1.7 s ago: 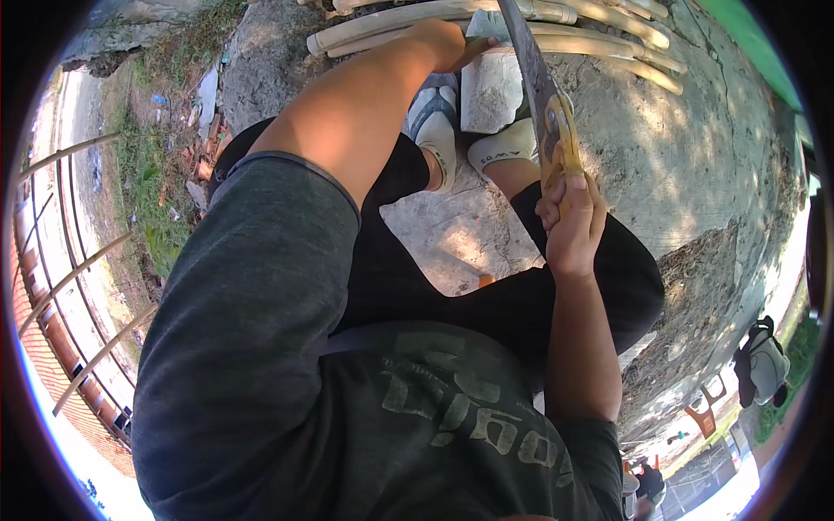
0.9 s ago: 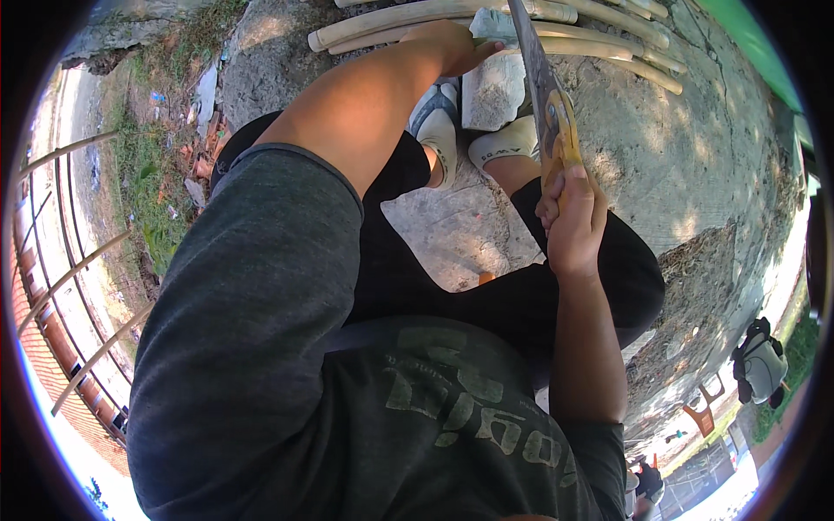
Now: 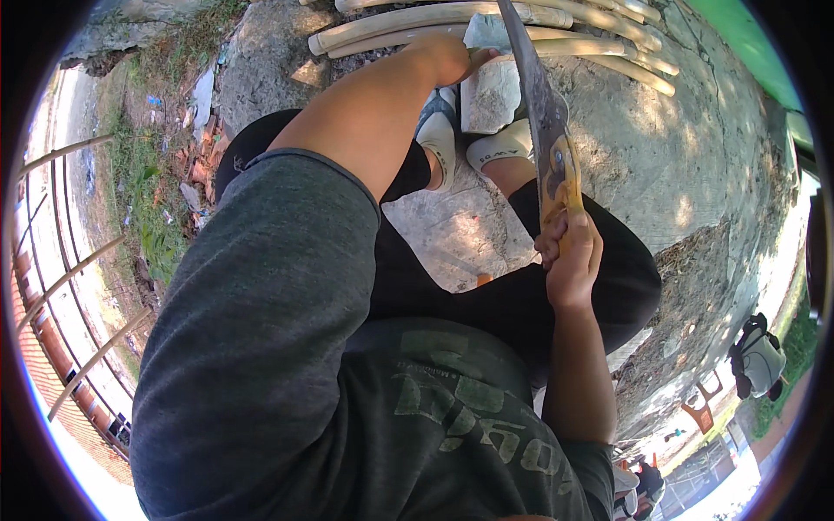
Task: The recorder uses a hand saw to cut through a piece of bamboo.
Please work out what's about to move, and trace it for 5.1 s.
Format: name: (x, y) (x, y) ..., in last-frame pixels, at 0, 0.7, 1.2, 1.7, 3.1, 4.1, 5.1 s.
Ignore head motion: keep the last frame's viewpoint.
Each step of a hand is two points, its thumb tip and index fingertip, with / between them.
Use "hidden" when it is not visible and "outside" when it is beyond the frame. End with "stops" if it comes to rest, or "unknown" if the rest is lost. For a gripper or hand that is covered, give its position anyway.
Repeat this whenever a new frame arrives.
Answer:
hand saw with yellow wooden handle: (547, 120) (539, 93) (553, 130) (557, 146) (547, 112) (541, 94) (553, 117)
short bamboo piece with pointed tip: (508, 49) (511, 50) (504, 50) (502, 53) (504, 58) (507, 68) (512, 61)
left hand: (493, 50)/(449, 67) (498, 55)/(451, 73) (496, 56)/(449, 71) (498, 53)/(455, 67) (450, 68)/(442, 58) (448, 71)/(441, 68) (489, 59)/(492, 21)
right hand: (583, 199)/(557, 224) (561, 153)/(546, 181) (587, 199)/(567, 227) (599, 227)/(575, 251) (578, 169)/(556, 194) (572, 148)/(553, 181) (586, 189)/(562, 218)

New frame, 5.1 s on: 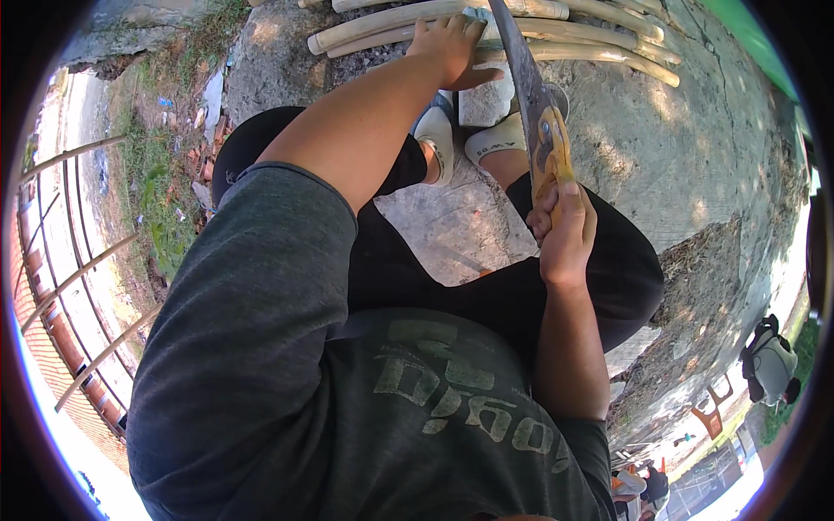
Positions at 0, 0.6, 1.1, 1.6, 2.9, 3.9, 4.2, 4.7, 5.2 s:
hand saw with yellow wooden handle: (537, 104) (534, 107) (531, 99) (536, 102) (562, 104) (648, 148) (737, 205) (728, 250) (780, 282)
short bamboo piece with pointed tip: (502, 52) (500, 55) (496, 50) (490, 45) (506, 52) (525, 65) (535, 68) (541, 74) (522, 67)
left hand: (479, 51)/(479, 14) (505, 81)/(483, 16) (510, 77)/(487, 12) (482, 63)/(466, 18) (459, 55)/(431, 33) (497, 67)/(473, 54) (503, 66)/(483, 50) (506, 57)/(501, 6) (296, 9)/outside
right hand: (575, 177)/(551, 207) (564, 175)/(544, 207) (567, 170)/(542, 200) (572, 169)/(544, 194) (593, 163)/(567, 184) (680, 224)/(652, 243) (753, 313)/(728, 315) (719, 345)/(698, 345) (736, 392)/(717, 378)

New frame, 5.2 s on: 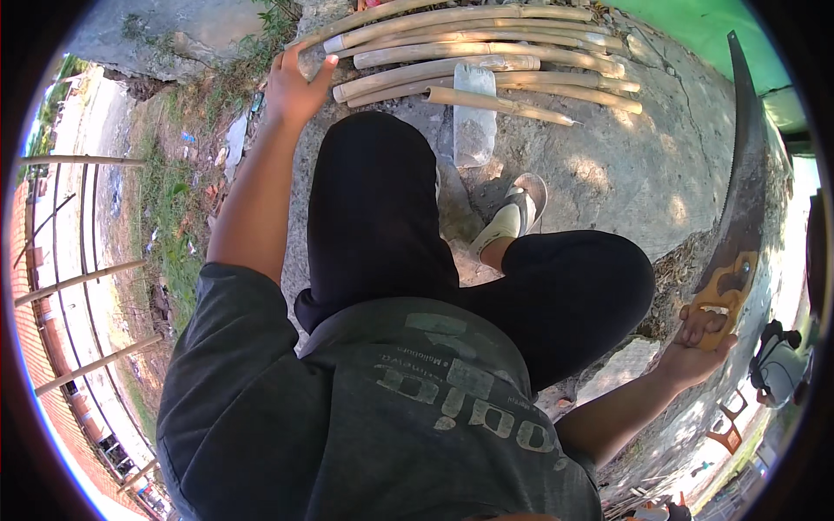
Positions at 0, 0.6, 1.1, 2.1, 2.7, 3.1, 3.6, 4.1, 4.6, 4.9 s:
hand saw with yellow wooden handle: (743, 215) (756, 145) (647, 45) (703, 152) (698, 145) (691, 144) (681, 134) (695, 136) (699, 152) (704, 153)
short bamboo piece with pointed tip: (500, 104) (500, 104) (500, 104) (521, 107) (512, 106) (498, 104) (498, 104) (501, 104) stops
left hand: (335, 56)/(302, 39) (273, 97)/(265, 91) (434, 61)/(412, 33) (478, 93)/(459, 60) (452, 110)/(447, 77) (458, 79)/(439, 52) (445, 63)/(422, 42) (441, 109)/(433, 75) (443, 109)/(437, 87) (429, 115)/(429, 87)
right hand: (738, 332)/(712, 325) (762, 330)/(723, 307) (710, 119)/(664, 115) (733, 201)/(702, 200) (731, 199)/(700, 197) (727, 194)/(697, 193) (725, 188)/(696, 187) (726, 183)/(695, 185) (728, 192)/(698, 190) (728, 197)/(697, 196)

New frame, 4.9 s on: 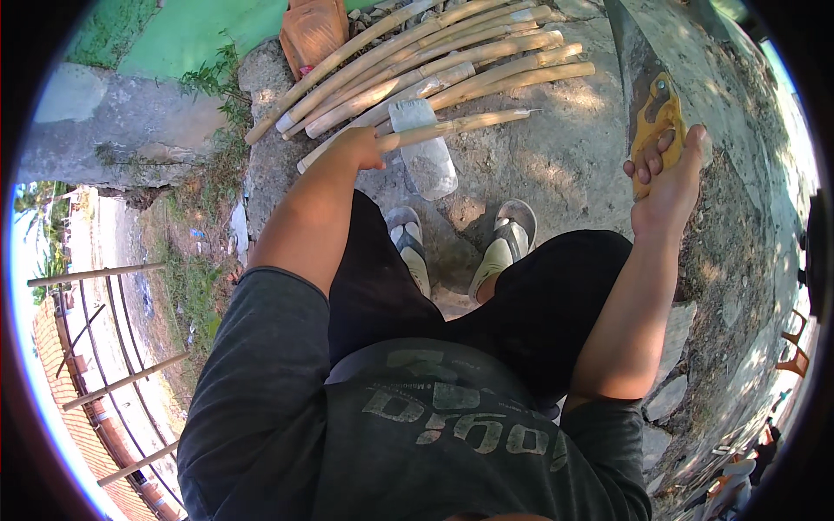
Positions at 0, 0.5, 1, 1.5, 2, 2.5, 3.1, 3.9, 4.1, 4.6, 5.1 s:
hand saw with yellow wooden handle: (650, 89) (655, 92) (650, 91) (621, 75) (604, 82) (608, 59) (570, 56) (604, 30) (627, 28) (660, 44) (665, 59)
short bamboo piece with pointed tip: (451, 126) (441, 123) (363, 41) (336, 56) hidden hidden hidden hidden hidden hidden hidden
long thick bamboo pole: hidden hidden (436, 100) (436, 100) (436, 100) (436, 100) (421, 105) (313, 74) (300, 73) (333, 79) (333, 100)
left hand: (382, 163)/(375, 136) (374, 152)/(364, 134) (329, 83)/(288, 54) (338, 101)/(311, 91) (359, 157)/(360, 146) (363, 158)/(356, 134) (361, 145)/(349, 132) (278, 165)/(263, 166) (253, 200)/(239, 200) (220, 253)/(208, 246) (234, 277)/(221, 274)
right hand: (699, 128)/(662, 144) (702, 130)/(667, 146) (701, 129)/(666, 145) (685, 111)/(650, 129) (673, 117)/(646, 132) (673, 98)/(641, 105) (631, 74)/(600, 94) (678, 89)/(632, 98) (700, 108)/(650, 112) (703, 116)/(662, 121) (699, 111)/(655, 116)

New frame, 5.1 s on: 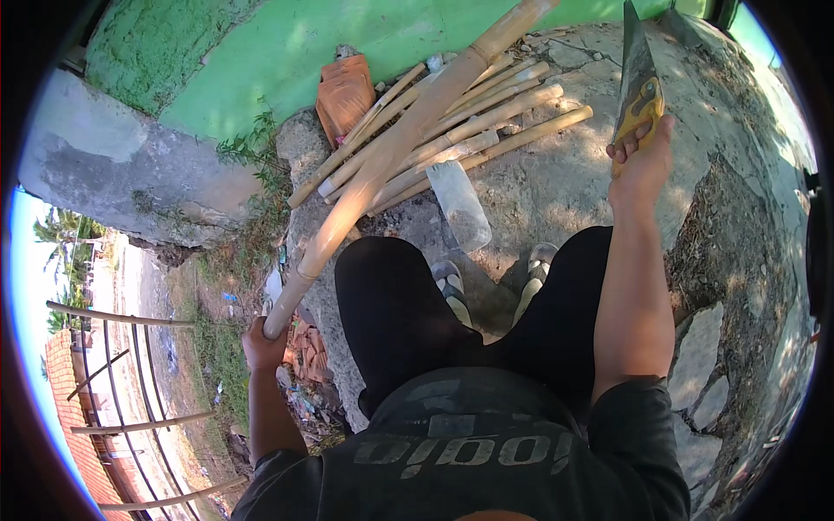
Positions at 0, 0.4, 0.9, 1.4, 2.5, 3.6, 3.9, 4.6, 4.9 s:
hand saw with yellow wooden handle: (639, 85) (630, 88) (642, 95) (648, 95) (658, 121) (633, 126) (631, 128) (638, 77) (640, 78)
long thick bamboo pole: (388, 156) (424, 172) (434, 162) (449, 168) (496, 193) (494, 199) (494, 204) (499, 198) (505, 202)
left hand: (284, 323)/(271, 320) (294, 346)/(281, 339) (294, 342)/(281, 333) (296, 344)/(282, 333) (299, 343)/(284, 332) (303, 348)/(291, 337) (305, 350)/(294, 341) (311, 341)/(297, 334) (313, 346)/(300, 339)
right hand: (672, 117)/(641, 132) (660, 108)/(633, 127) (664, 114)/(635, 130) (661, 109)/(635, 123) (657, 106)/(632, 108) (660, 107)/(634, 119) (661, 109)/(632, 126) (663, 110)/(630, 126) (669, 116)/(625, 121)

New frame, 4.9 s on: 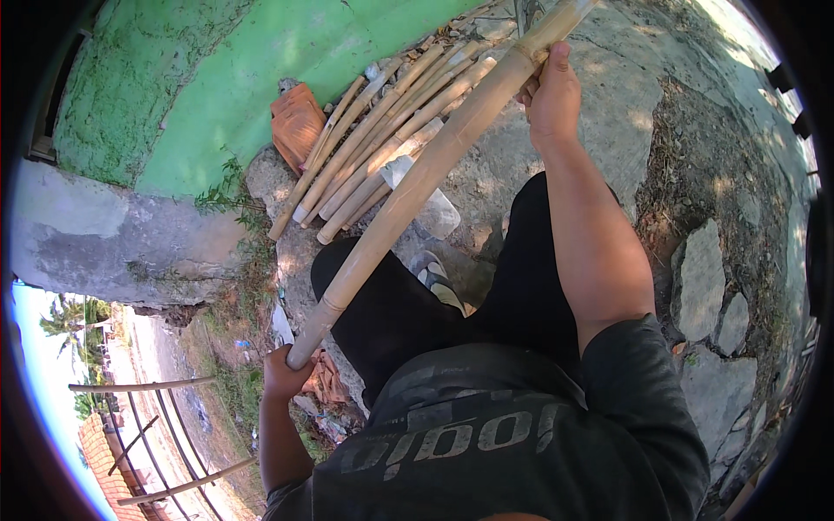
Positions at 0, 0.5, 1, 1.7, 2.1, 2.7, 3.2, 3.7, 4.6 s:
hand saw with yellow wooden handle: (525, 18) (530, 22) (552, 65) (549, 57) (544, 56) (541, 55) (535, 59) (534, 61) outside
long thick bamboo pole: (427, 172) (429, 173) (423, 160) (412, 160) (401, 157) (395, 159) (390, 161) (393, 163) (462, 129)
left hand: (311, 357)/(299, 354) (314, 357)/(301, 351) (305, 360)/(292, 355) (289, 346)/(277, 342) (272, 337)/(262, 334) (269, 336)/(259, 336) (268, 338)/(256, 331) (276, 339)/(267, 333) (284, 351)/(273, 347)
right hand: (564, 41)/(529, 63) (571, 42)/(541, 66) (575, 43)/(545, 66) (572, 41)/(543, 64) (568, 41)/(543, 65) (560, 37)/(541, 63) (555, 39)/(536, 64) (560, 40)/(540, 65) (627, 42)/(580, 47)

